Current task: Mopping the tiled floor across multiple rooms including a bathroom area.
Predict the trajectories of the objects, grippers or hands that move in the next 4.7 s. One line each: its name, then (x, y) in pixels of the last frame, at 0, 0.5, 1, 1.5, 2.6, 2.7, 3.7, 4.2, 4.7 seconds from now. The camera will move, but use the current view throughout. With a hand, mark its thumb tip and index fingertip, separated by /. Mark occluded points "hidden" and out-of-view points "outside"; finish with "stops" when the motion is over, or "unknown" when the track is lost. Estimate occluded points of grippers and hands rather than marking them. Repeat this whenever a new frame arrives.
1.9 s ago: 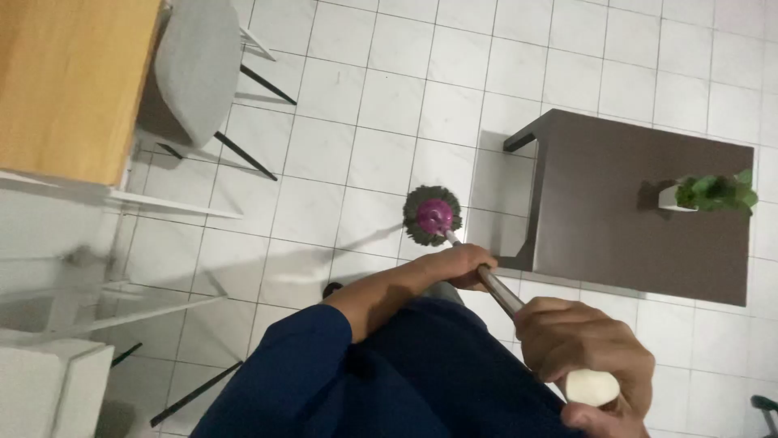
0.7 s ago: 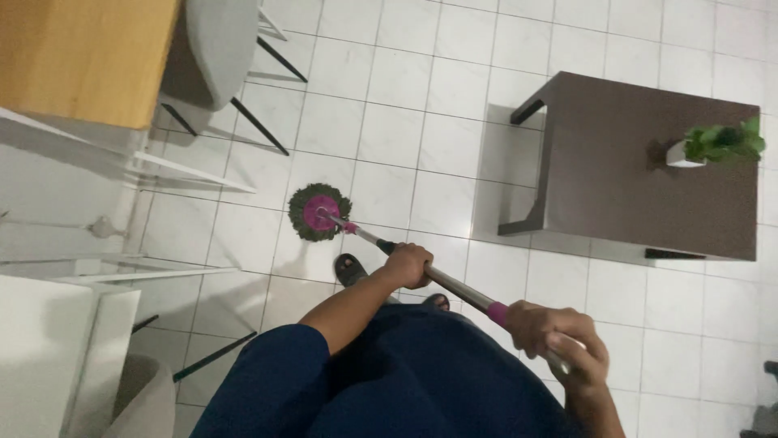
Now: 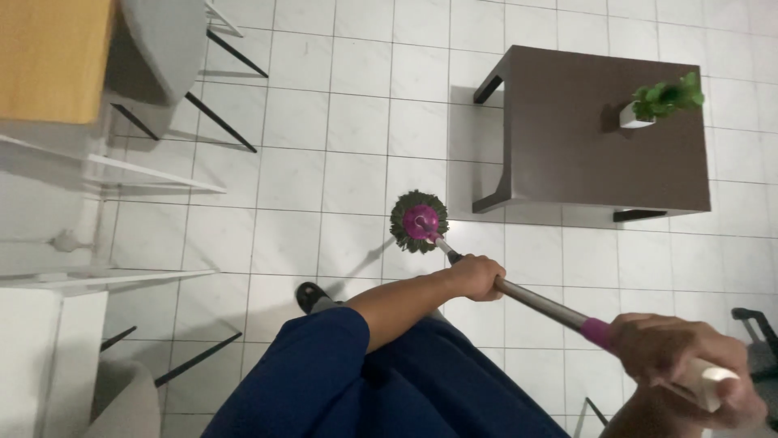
spin mop with magenta and steel handle: (511, 290) (342, 266) (313, 256) (443, 207) (219, 207) (206, 207) (253, 206) (373, 173) (392, 213)
left hand: (500, 294)/(493, 287) (353, 271)/(349, 265) (326, 255)/(323, 251) (447, 222)/(434, 221) (242, 212)/(239, 210) (233, 215)/(229, 210) (274, 213)/(273, 215) (380, 183)/(375, 181) (397, 214)/(388, 214)
right hand: (727, 378)/(665, 377) (470, 291)/(444, 310) (383, 270)/(384, 292) (614, 165)/(586, 192) (255, 180)/(258, 207) (232, 185)/(240, 208) (335, 141)/(332, 181) (454, 167)/(444, 120) (484, 181)/(478, 174)

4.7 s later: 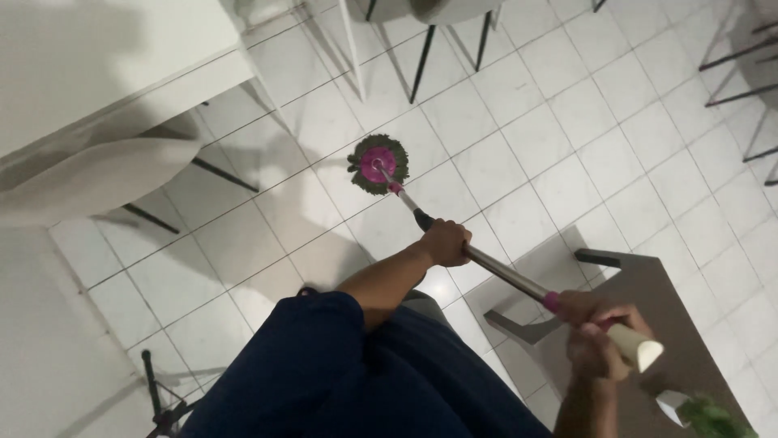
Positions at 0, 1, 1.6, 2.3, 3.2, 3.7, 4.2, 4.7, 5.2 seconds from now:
spin mop with magenta and steel handle: (479, 257) (241, 315) (448, 276) (421, 349) (433, 365) (562, 363) (463, 412) outside outside
left hand: (467, 257)/(460, 249) (264, 306)/(255, 303) (447, 267)/(442, 261) (427, 333)/(424, 323) (419, 338)/(417, 331) (531, 338)/(528, 328) (446, 384)/(442, 370) (387, 409)/(381, 399) (537, 425)/(531, 414)
right hand: (594, 327)/(596, 318) (280, 338)/(270, 328) (532, 331)/(529, 319) (515, 423)/(518, 415) outside/(521, 433) outside outside outside outside

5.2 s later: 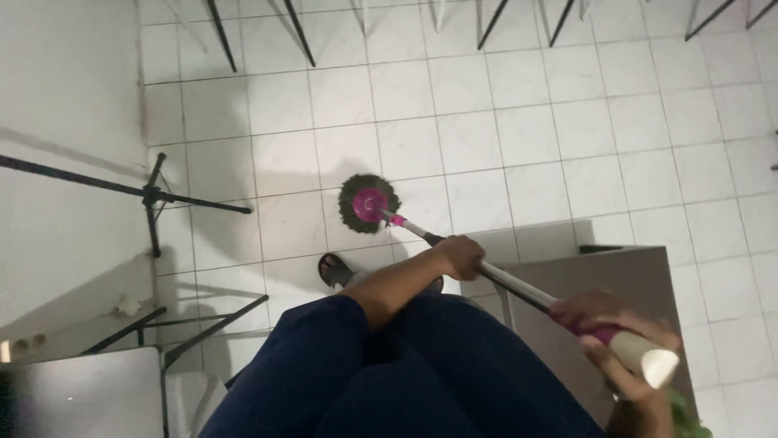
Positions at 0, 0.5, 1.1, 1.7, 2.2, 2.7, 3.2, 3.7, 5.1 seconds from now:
spin mop with magenta and steel handle: (491, 271) (577, 313) (433, 340) (428, 384) outside (538, 417) outside outside outside
left hand: (474, 274)/(473, 267) (558, 311)/(546, 310) (431, 322)/(423, 312) (410, 354)/(410, 346) (605, 417)/(598, 406) (502, 392)/(496, 378) (511, 408)/(506, 392) outside outside
right hand: (578, 336)/(576, 330) (760, 412)/(748, 391) (553, 405)/(545, 394) outside outside outside outside outside outside

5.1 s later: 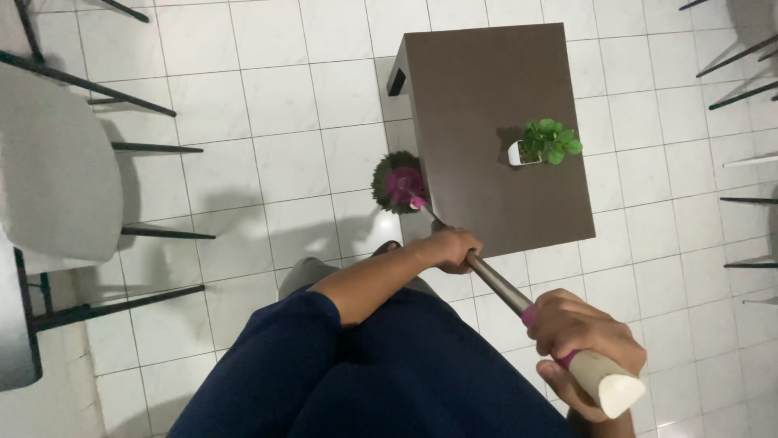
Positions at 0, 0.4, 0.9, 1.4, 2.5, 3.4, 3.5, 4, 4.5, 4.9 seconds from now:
spin mop with magenta and steel handle: (481, 268) (416, 288) (260, 326) (334, 371) (313, 437) (180, 394) (155, 396) (66, 406) (9, 396) (137, 431)
left hand: (471, 266)/(470, 258) (416, 281)/(415, 274) (274, 297)/(273, 288) (341, 330)/(342, 322) (322, 396)/(318, 387) (214, 364)/(208, 355) (194, 363)/(190, 358) (131, 370)/(118, 369) (103, 330)/(101, 334) (191, 367)/(188, 365)
right hand: (531, 354)/(554, 356) (518, 390)/(518, 374) (300, 435)/(293, 422) outside outside (201, 402)/(193, 400) (159, 397)/(150, 397) (9, 427)/outside outside outside

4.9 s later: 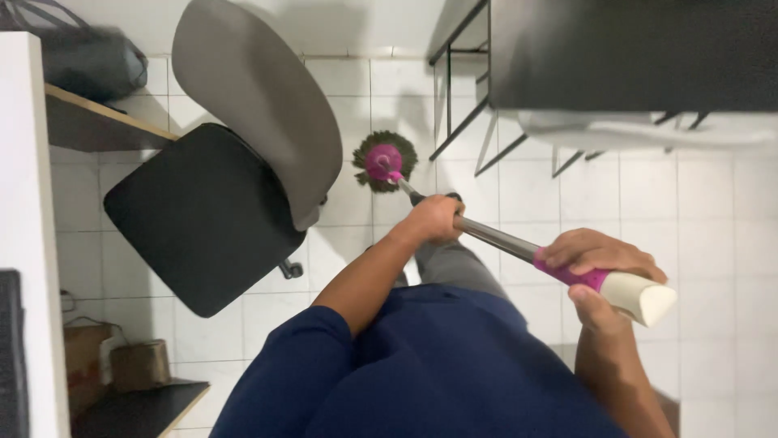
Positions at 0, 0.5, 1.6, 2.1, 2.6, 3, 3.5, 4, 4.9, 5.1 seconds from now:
spin mop with magenta and steel handle: (472, 227) (455, 340) outside outside outside outside outside outside outside outside
left hand: (458, 229)/(456, 222) (440, 310)/(447, 305) outside outside outside outside outside outside outside outside
right hand: (570, 285)/(575, 270) outside outside outside outside outside outside outside outside outside

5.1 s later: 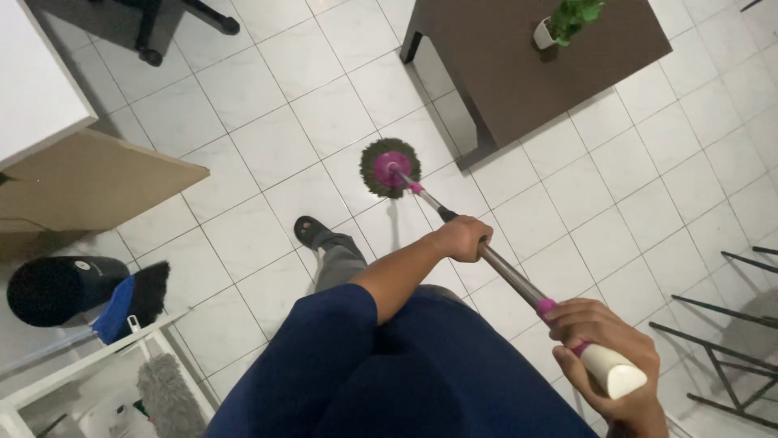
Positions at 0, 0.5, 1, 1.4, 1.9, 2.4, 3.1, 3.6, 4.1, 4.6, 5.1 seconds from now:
spin mop with magenta and steel handle: (491, 257) (485, 280) (315, 319) (320, 328) (505, 351) (464, 390) outside outside outside outside outside
left hand: (477, 251)/(481, 245) (470, 266)/(473, 263) (324, 300)/(324, 295) (326, 300)/(326, 294) (491, 322)/(492, 312) (461, 361)/(455, 348) (342, 414)/(338, 405) outside outside outside outside
right hand: (552, 344)/(562, 346) (559, 383)/(573, 378) (371, 406)/(374, 398) (363, 434)/(360, 428) outside outside outside outside outside outside outside

